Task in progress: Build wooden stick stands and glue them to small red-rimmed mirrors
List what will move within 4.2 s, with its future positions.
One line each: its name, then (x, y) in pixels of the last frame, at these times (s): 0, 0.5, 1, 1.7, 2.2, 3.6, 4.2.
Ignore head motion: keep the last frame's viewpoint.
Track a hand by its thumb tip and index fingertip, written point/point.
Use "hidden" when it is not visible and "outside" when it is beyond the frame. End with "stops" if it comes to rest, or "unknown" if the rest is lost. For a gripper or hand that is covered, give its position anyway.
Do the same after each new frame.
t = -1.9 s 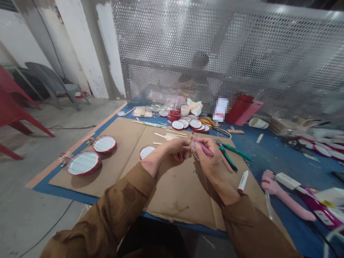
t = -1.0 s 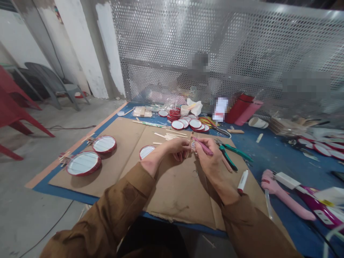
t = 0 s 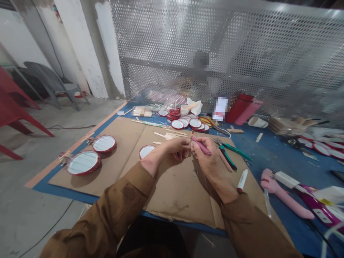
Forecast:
pink craft knife: (202, 147) (203, 148) (204, 149) (206, 149) (207, 149) (259, 171) hidden
right hand: (195, 143)/(195, 141) (195, 142)/(195, 141) (195, 142)/(195, 142) (197, 142)/(197, 142) (200, 142)/(199, 139) (257, 170)/(244, 159) (224, 163)/(213, 158)

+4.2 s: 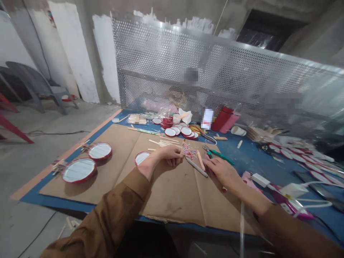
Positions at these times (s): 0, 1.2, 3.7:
silver-grey craft knife: (197, 167) (197, 167) (184, 164)
right hand: (211, 167)/(203, 162) (194, 153)/(201, 163) (182, 157)/(179, 156)

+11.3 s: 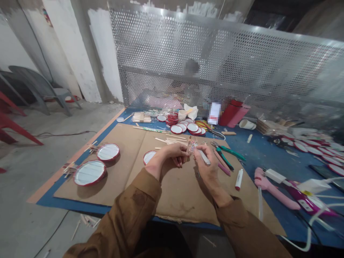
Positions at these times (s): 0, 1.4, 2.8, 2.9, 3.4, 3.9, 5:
right hand: (197, 151)/(196, 150) (193, 152)/(190, 153) stops

